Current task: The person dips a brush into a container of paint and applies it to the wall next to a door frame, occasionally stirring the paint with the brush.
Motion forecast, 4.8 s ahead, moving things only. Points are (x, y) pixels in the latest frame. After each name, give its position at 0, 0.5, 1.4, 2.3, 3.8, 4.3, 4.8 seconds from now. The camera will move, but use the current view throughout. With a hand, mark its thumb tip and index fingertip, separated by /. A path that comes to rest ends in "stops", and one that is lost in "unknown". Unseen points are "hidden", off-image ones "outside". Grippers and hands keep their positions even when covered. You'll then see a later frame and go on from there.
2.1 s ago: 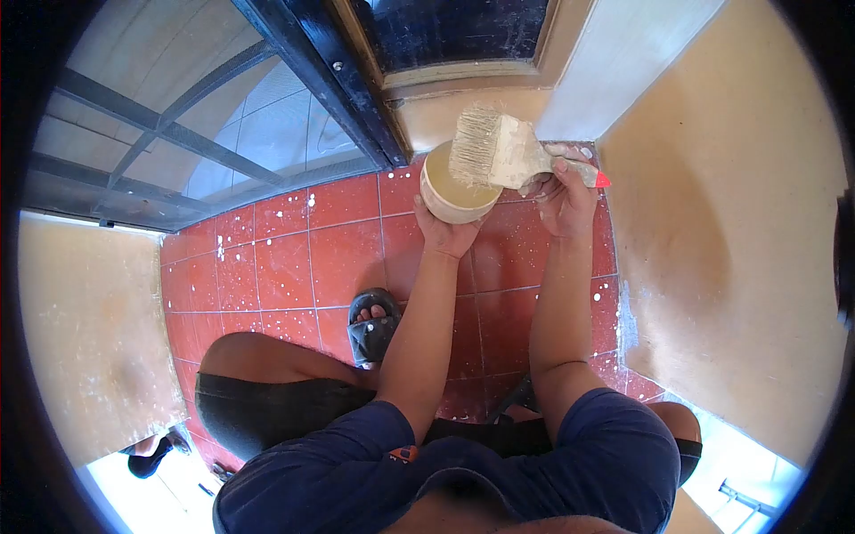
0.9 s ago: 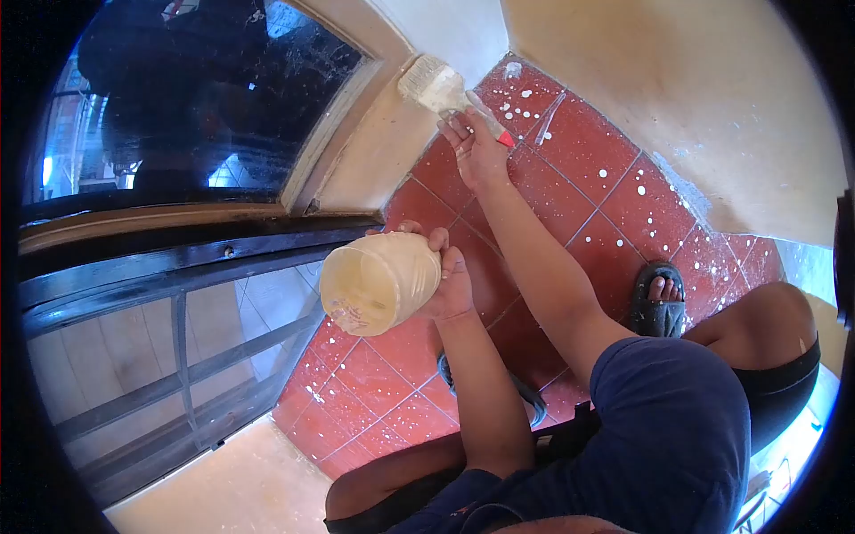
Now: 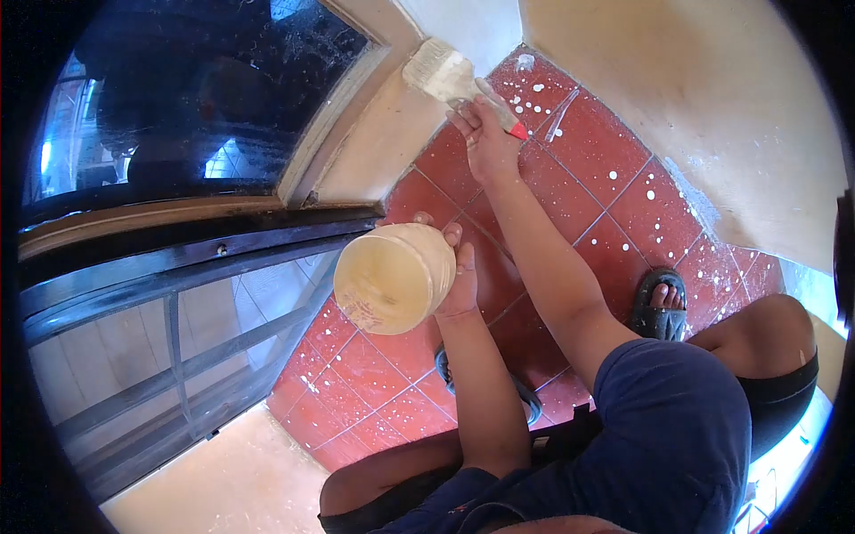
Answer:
cream plastic paint container: (393, 278) (402, 275) (405, 273) (415, 278) (410, 267) (413, 260) (418, 259)
paintbrush with red-tipped handle: (458, 83) (458, 94) (452, 82) (461, 85) (473, 113) (462, 107) (459, 104)
right hand: (478, 102)/(477, 90) (469, 102)/(472, 93) (470, 98)/(472, 86) (482, 105)/(483, 94) (483, 114)/(483, 109) (465, 111)/(467, 104) (463, 107)/(463, 102)

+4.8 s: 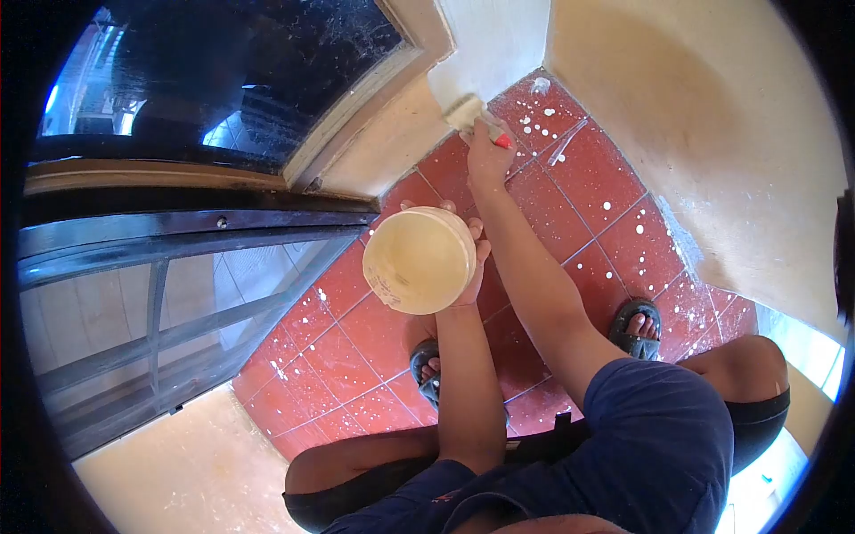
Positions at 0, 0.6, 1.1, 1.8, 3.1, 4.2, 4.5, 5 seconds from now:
cream plastic paint container: (419, 260) (412, 267) (411, 271) (412, 287) (399, 307) (404, 300) stops
paintbrush with red-tipped handle: (474, 116) (478, 117) (469, 137) (459, 120) (438, 133) (468, 150) (461, 140) (474, 136)
left hand: (393, 248)/(405, 203) (391, 253)/(397, 210) (376, 263)/(390, 214) (386, 270)/(393, 220) (372, 281)/(376, 235) (374, 277)/(381, 228) stops
right hand: (479, 120)/(479, 115) (497, 133)/(500, 121) (474, 142)/(477, 134) (474, 137)/(475, 127) (457, 147)/(457, 136) (477, 153)/(476, 150) (469, 141)/(469, 138) (477, 141)/(479, 137)

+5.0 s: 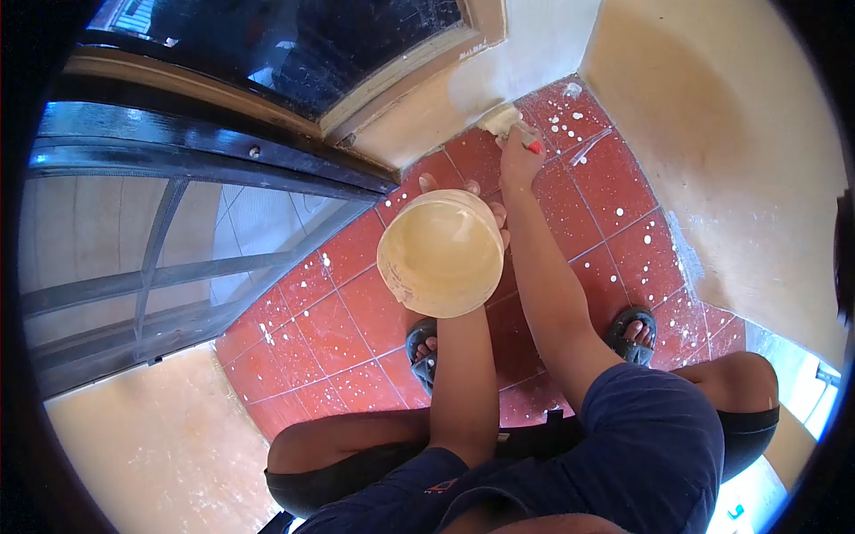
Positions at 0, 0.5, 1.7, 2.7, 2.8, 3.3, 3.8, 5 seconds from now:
paintbrush with red-tipped handle: (508, 123) (537, 118) (496, 138) (481, 120) (482, 113) (459, 118) (464, 145) (464, 126)
right hand: (510, 128)/(512, 126) (546, 122)/(550, 120) (504, 144)/(506, 142) (495, 129)/(499, 125) (493, 130)/(498, 126) (473, 136)/(479, 128) (472, 152)/(473, 147) (475, 143)/(480, 139)

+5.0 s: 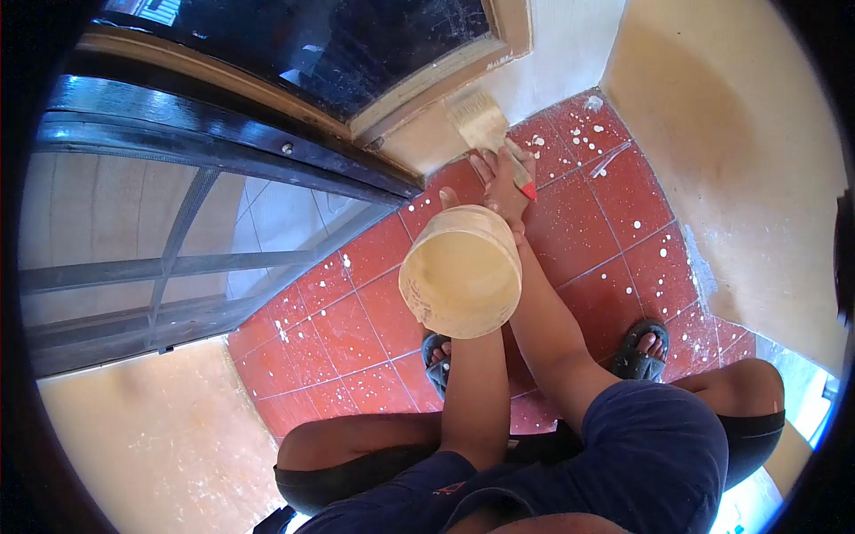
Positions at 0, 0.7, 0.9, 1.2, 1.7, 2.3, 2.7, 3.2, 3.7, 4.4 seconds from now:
cream plastic paint container: hidden (463, 268) (466, 271) (427, 261) (433, 260) (437, 259) (440, 263) (432, 266) (434, 264) (429, 271)
paintbrush with red-tipped handle: (490, 135) (485, 157) (481, 148) (481, 139) (485, 134) (483, 132) (485, 149) (476, 136) (471, 144) (478, 136)
right hand: (501, 152)/(505, 148) (487, 153)/(491, 149) (490, 156)/(493, 152) (491, 154)/(495, 148) (491, 146)/(496, 142) (493, 151)/(499, 143) (488, 160)/(496, 154) (479, 154)/(488, 149) (482, 153)/(488, 148) (485, 148)/(495, 142)

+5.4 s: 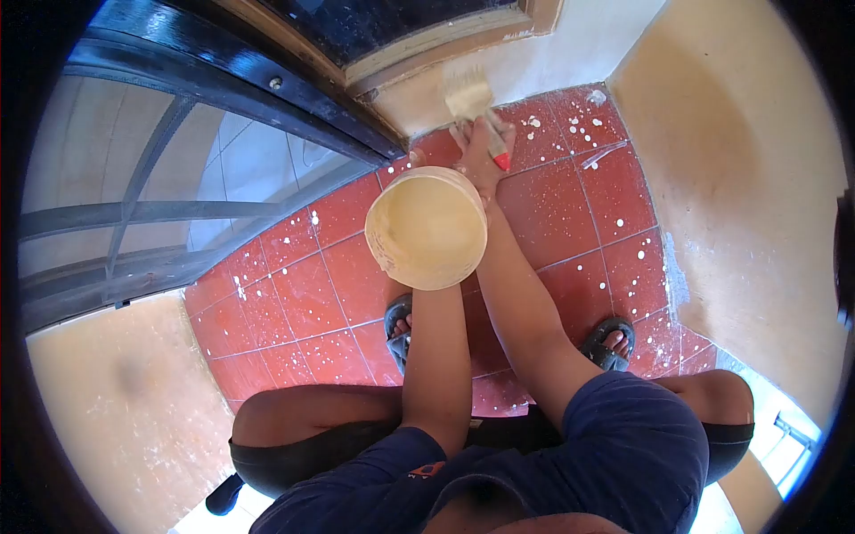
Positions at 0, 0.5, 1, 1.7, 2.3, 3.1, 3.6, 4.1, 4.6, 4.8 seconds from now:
paintbrush with red-tipped handle: (476, 108) (484, 136) (483, 130) (482, 105) (486, 131) (502, 109) (499, 126) (475, 123) (476, 129) (474, 104)
right hand: (483, 123)/(489, 119) (487, 141)/(491, 141) (484, 132)/(490, 130) (490, 115)/(495, 113) (487, 138)/(491, 137) (502, 122)/(511, 121) (499, 130)/(505, 130) (479, 124)/(485, 123) (478, 131)/(484, 129) (480, 110)/(486, 108)

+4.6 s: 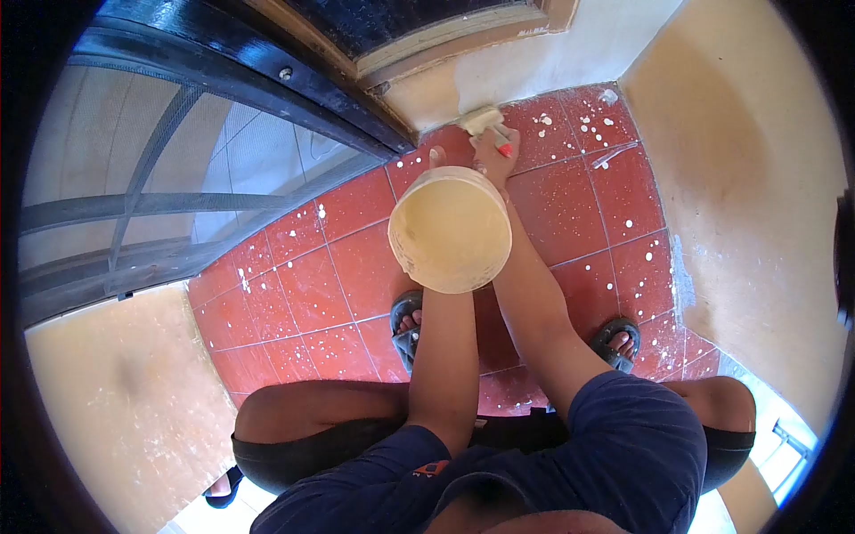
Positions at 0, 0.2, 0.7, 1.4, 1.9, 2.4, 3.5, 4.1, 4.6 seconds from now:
cream plastic paint container: (449, 227) (448, 225) (447, 222) (443, 229) (454, 224) (452, 225) hidden (434, 250) (426, 248)
paintbrush with red-tipped handle: (488, 125) (487, 100) (502, 126) (523, 94) (521, 103) (567, 74) (522, 88) (520, 100) (485, 135)
right hand: (489, 127)/(496, 126) (493, 106)/(500, 104) (506, 132)/(511, 131) (528, 108)/(535, 106) (530, 114)/(533, 111) (576, 93)/(578, 92) (526, 104)/(531, 104) (526, 120)/(529, 118) (490, 141)/(494, 139)

